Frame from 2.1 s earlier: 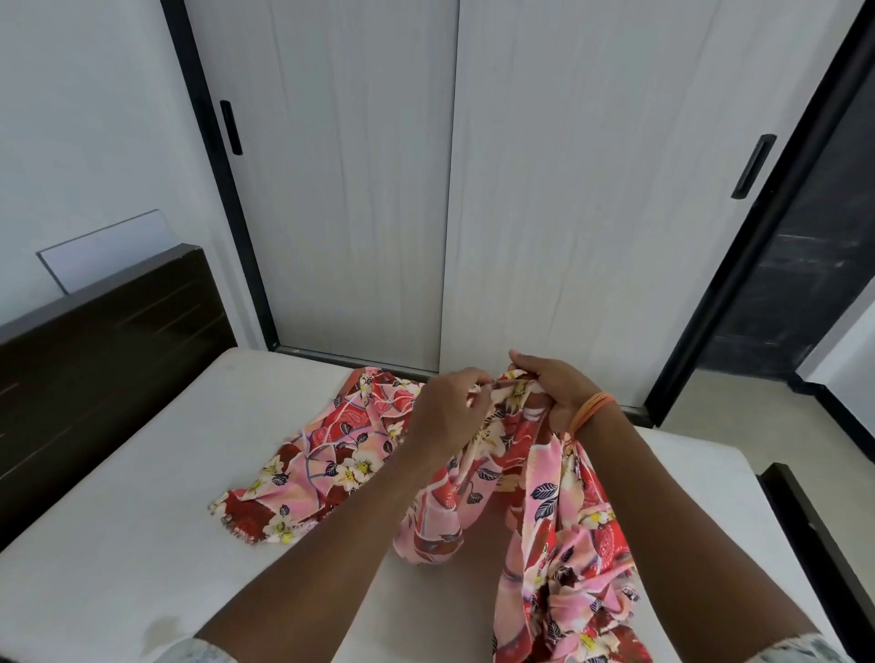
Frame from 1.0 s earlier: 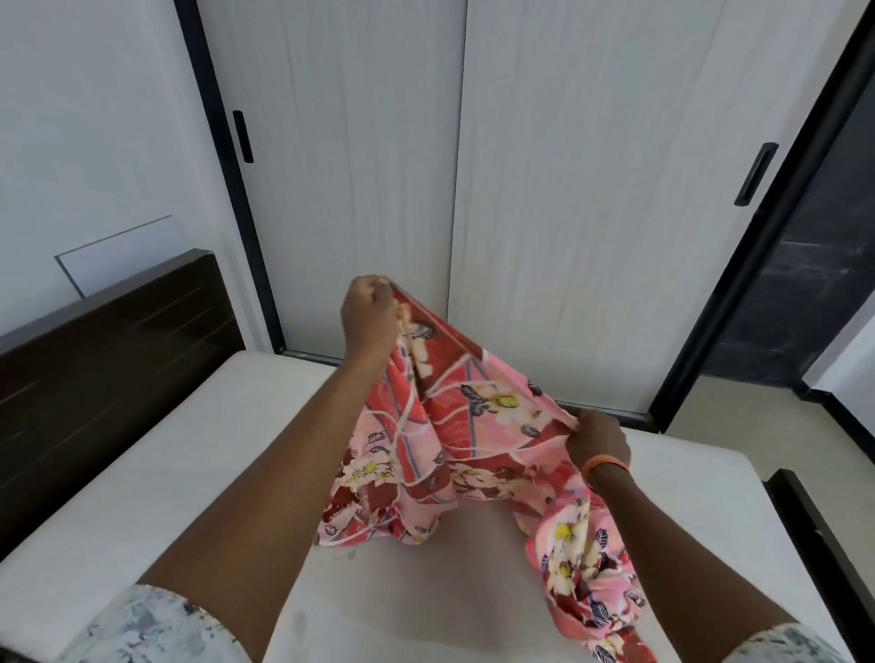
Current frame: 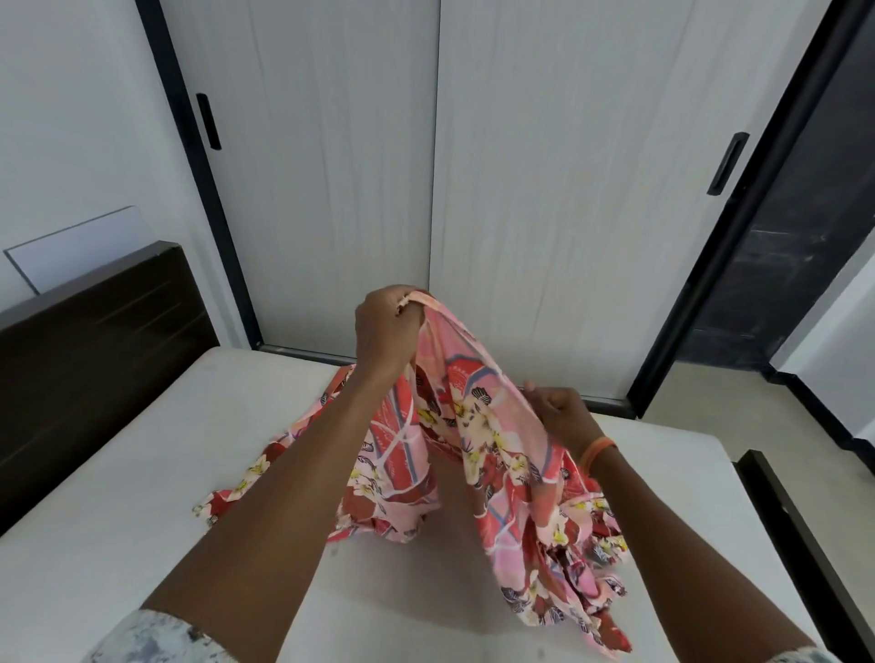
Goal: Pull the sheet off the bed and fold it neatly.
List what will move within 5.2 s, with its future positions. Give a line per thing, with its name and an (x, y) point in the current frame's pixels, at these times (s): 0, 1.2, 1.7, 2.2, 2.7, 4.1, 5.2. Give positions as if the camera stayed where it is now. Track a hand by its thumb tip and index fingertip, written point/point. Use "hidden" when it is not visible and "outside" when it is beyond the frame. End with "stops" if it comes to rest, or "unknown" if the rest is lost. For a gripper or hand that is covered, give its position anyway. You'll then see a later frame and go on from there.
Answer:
pink and red floral sheet: (465, 431) (448, 437) (458, 451) (458, 437) (453, 451) (456, 463) (463, 476)
left hand: (412, 296)/(431, 294) (456, 302)/(465, 309) (502, 358)/(500, 347) (442, 304)/(453, 297) (487, 387)/(480, 339) (483, 337)/(481, 359) (482, 384)/(484, 390)
right hand: (521, 382)/(529, 425) (532, 402)/(544, 432) (485, 335)/(499, 339) (549, 405)/(550, 418) (508, 356)/(513, 373) (536, 370)/(541, 386) (514, 386)/(512, 391)

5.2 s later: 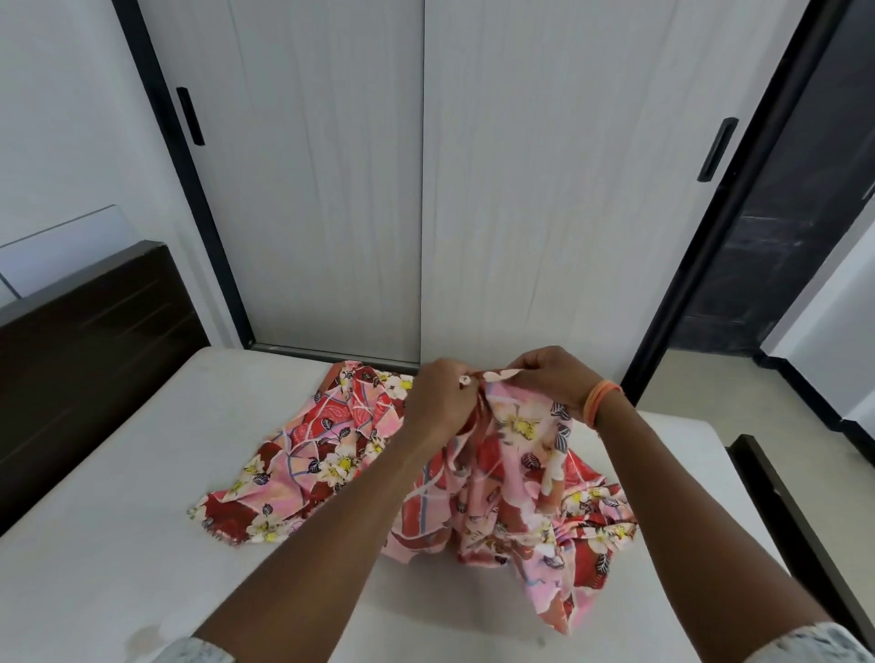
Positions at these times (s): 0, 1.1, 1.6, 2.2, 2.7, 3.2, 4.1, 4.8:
pink and red floral sheet: (458, 472) (425, 485) (427, 493) (436, 493) (436, 495) (429, 502) (438, 503) (447, 498)
left hand: (475, 378)/(477, 384) (430, 394)/(421, 392) (423, 413)/(429, 384) (444, 398)/(442, 377) (459, 398)/(443, 392) (479, 421)/(480, 403) (486, 414)/(494, 416) (487, 409)/(456, 437)
right hand: (507, 380)/(505, 384) (494, 393)/(485, 405) (446, 398)/(426, 397) (443, 415)/(437, 383) (461, 405)/(440, 427) (499, 374)/(480, 402) (512, 366)/(484, 381) (539, 367)/(522, 390)

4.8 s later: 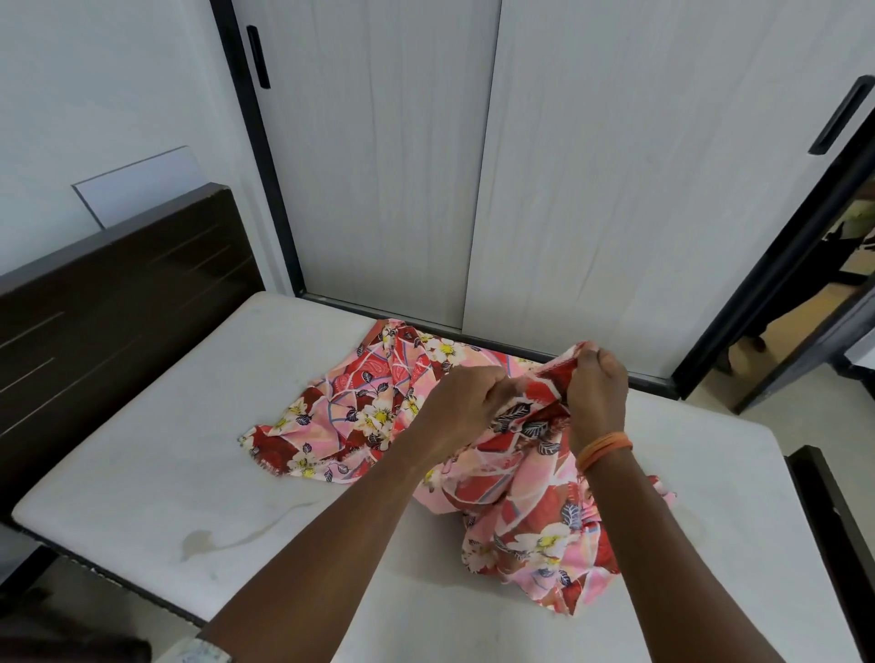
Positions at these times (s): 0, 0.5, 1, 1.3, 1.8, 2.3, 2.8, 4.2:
pink and red floral sheet: (479, 465) (486, 464) (505, 459) (491, 450) (486, 447) (502, 445) (510, 449) (538, 458)
left hand: (531, 382)/(495, 407) (529, 411)/(518, 396) (549, 415)/(528, 401) (527, 390)/(505, 385) (532, 388)/(505, 387) (553, 370)/(515, 376) (608, 346)/(615, 345) (657, 440)/(679, 377)
right hand: (592, 345)/(570, 367) (603, 304)/(584, 339) (630, 297)/(611, 337) (642, 300)/(620, 339) (680, 287)/(642, 310) (787, 312)/(748, 341) (710, 323)/(667, 316) outside/(790, 356)

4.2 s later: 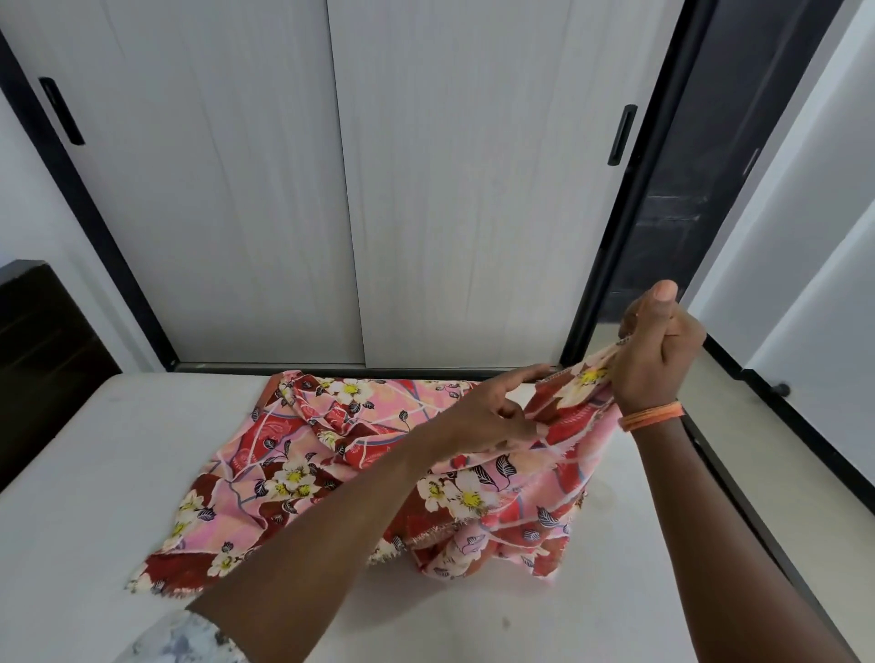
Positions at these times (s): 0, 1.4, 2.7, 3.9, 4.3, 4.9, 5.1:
pink and red floral sheet: (444, 485) (421, 472) (421, 489) (436, 482) (438, 487) (439, 480) (448, 475)
left hand: (543, 434)/(548, 373) (474, 404)/(459, 407) (474, 394)/(459, 395) (473, 398)/(477, 394) (488, 405)/(485, 392) (495, 374)/(479, 365) (503, 366)/(485, 363)
right hand: (670, 284)/(617, 338) (555, 315)/(575, 316) (626, 301)/(634, 312) (617, 287)/(624, 302) (612, 280)/(619, 294) (619, 270)/(624, 291) (623, 263)/(625, 286)

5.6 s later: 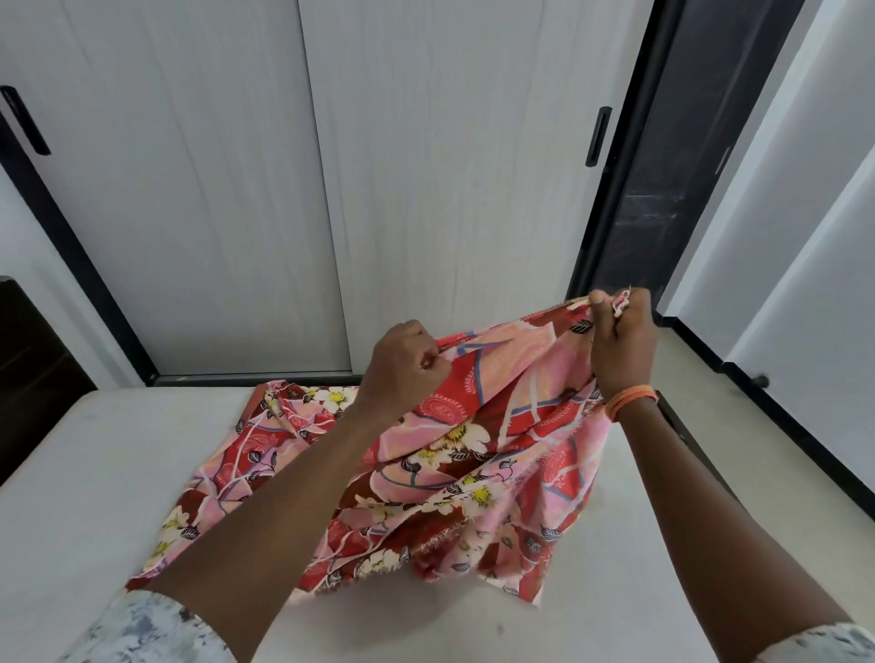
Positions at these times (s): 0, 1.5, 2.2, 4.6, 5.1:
pink and red floral sheet: (417, 472) (406, 474) (431, 454) (382, 483) (381, 485)
left hand: (440, 355)/(431, 361) (465, 390)/(455, 392) (481, 379)/(475, 381) (552, 437)/(538, 440) (520, 423)/(514, 426)
right hand: (601, 290)/(614, 312) (595, 268)/(592, 300) (621, 291)/(633, 325) unknown

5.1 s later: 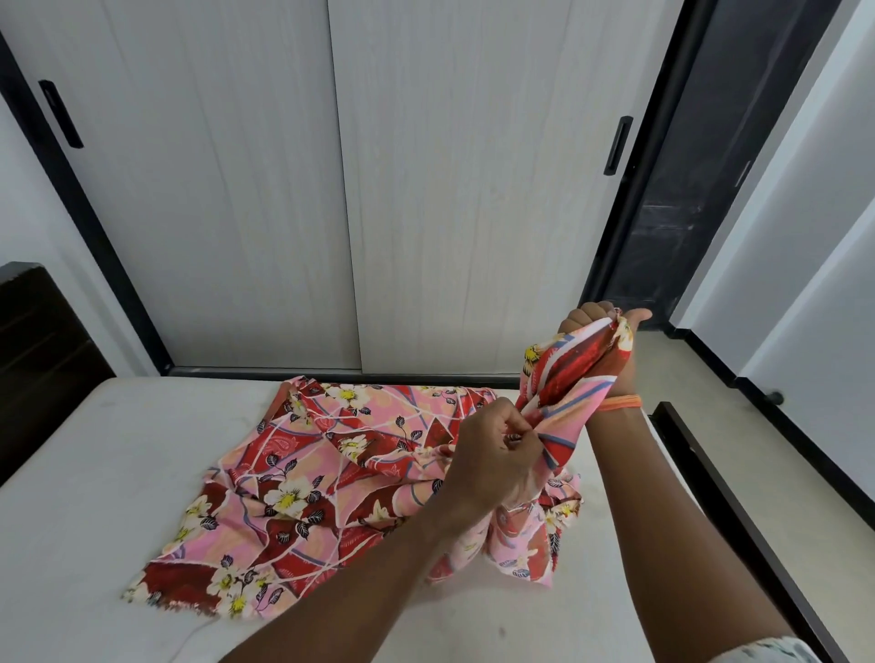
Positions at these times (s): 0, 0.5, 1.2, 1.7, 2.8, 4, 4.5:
pink and red floral sheet: (396, 478) (400, 480) (393, 476) (395, 479) (520, 466) (471, 483) (465, 472)
left hand: (535, 423)/(529, 426) (562, 418)/(554, 413) (553, 405)/(541, 407) (537, 398)/(519, 397) (652, 416)/(654, 418) (556, 449)/(530, 452) (381, 378)/(371, 382)

